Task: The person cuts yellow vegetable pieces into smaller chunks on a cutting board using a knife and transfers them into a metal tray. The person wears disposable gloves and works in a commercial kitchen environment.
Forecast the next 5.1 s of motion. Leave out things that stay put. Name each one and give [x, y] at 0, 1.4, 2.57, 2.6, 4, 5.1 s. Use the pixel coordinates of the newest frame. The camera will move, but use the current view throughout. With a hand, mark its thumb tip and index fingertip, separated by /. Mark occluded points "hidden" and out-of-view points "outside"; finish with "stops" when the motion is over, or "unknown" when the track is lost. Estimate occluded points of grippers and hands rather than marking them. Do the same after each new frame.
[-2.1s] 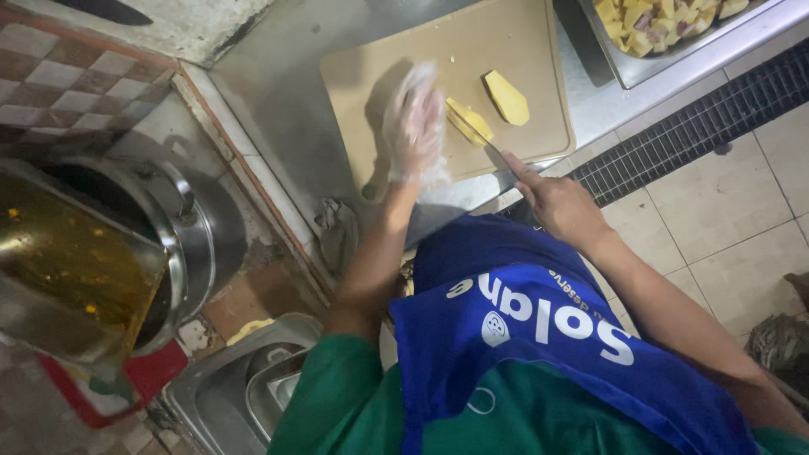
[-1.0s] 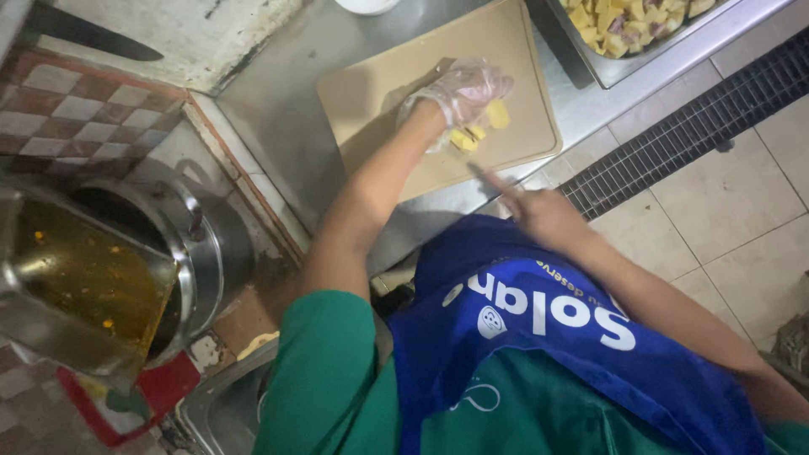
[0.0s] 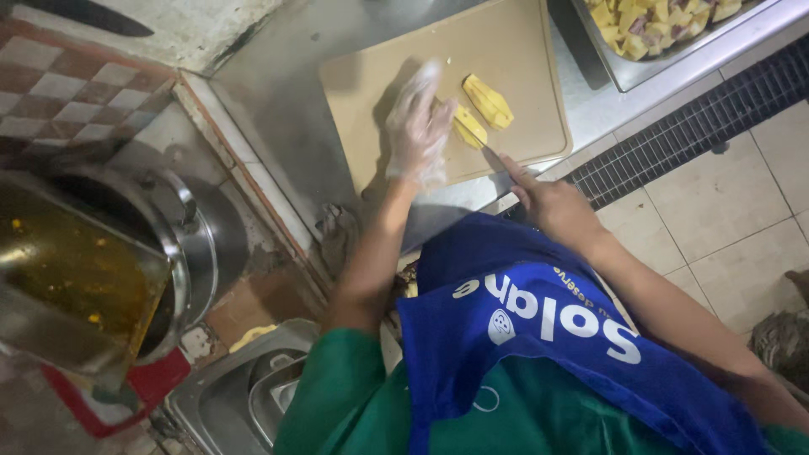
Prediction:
kitchen knife: [490, 155] [497, 137] [492, 141] [495, 142] [479, 156] [467, 153]
yellow vegetable half: [488, 101] [466, 112] [452, 131] [452, 131] hidden hidden
left hand: [455, 105]/[435, 74] [488, 146]/[457, 90] [509, 55]/[522, 11] [511, 53]/[523, 9] [487, 63]/[497, 25] [456, 56]/[460, 24]
right hand: [512, 192]/[503, 150] [514, 187]/[514, 149] [510, 177]/[508, 143] [510, 171]/[509, 139] [498, 197]/[488, 155] [498, 209]/[485, 167]

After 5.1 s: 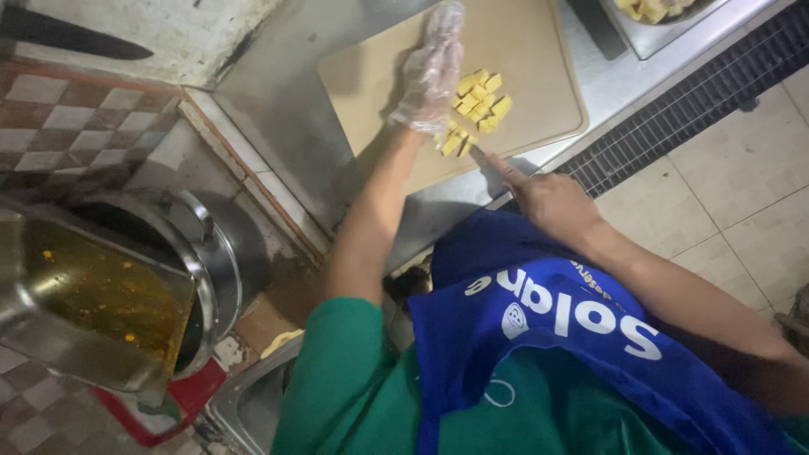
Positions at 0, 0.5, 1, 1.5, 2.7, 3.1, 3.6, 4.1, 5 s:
kitchen knife: [475, 140] [471, 145] [471, 141] [536, 115] [714, 41] [646, 80] [582, 97] [526, 132] [660, 122]
handful of diced yellow vegetable: [477, 107] [477, 107] [477, 107] [500, 86] outside hidden hidden hidden hidden
small bunch of yellow vegetable chunks: hidden hidden hidden hidden hidden [485, 87] [514, 75] [508, 54] outside
left hand: [456, 40]/[457, 5] [456, 41]/[453, 16] [417, 69]/[409, 44] [514, 91]/[510, 50] outside outside [528, 96]/[539, 59] [531, 38]/[523, 33] outside
right hand: [513, 195]/[496, 153] [509, 188]/[492, 150] [510, 182]/[495, 150] [556, 168]/[557, 133] [706, 114]/[713, 72] [667, 172]/[673, 125] [599, 172]/[603, 134] [545, 172]/[542, 138] [664, 192]/[678, 144]

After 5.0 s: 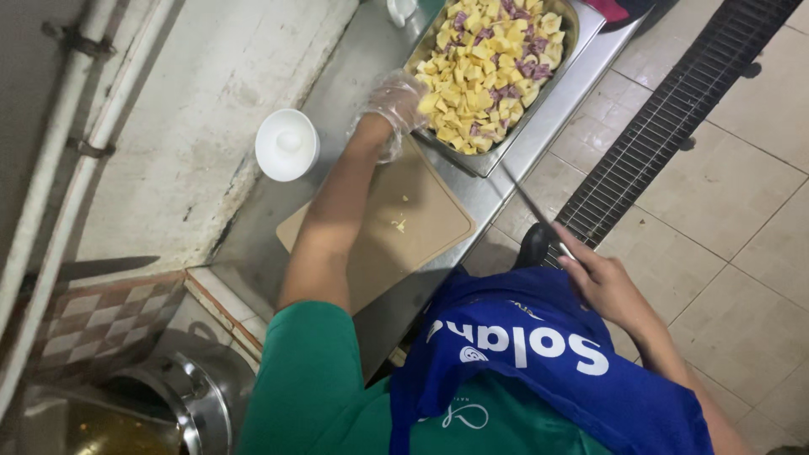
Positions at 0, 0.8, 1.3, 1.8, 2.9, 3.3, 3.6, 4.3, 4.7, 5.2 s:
kitchen knife: [535, 210] [417, 223] [404, 230] [405, 220] [403, 233] [404, 237] [413, 239] [407, 232] [393, 244] [407, 248]
peeled yellow vegetable: hidden [375, 227] [387, 221] [389, 218] [403, 227] [404, 231] [405, 232] [396, 227] [394, 233] [402, 240]
left hand: [426, 120]/[425, 89] [365, 233]/[353, 201] [417, 233]/[358, 204] [418, 232]/[362, 202] [406, 170]/[391, 146] [404, 175]/[389, 149] [402, 177]/[391, 152] [405, 172]/[385, 140] [402, 166]/[392, 140] [414, 178]/[403, 142]
right hand: [562, 263]/[557, 222] [457, 252]/[443, 227] [439, 261]/[419, 233] [448, 260]/[431, 228] [438, 264]/[414, 232] [436, 267]/[414, 235] [458, 274]/[428, 240] [429, 258]/[412, 229] [424, 279]/[400, 239] [431, 278]/[417, 248]

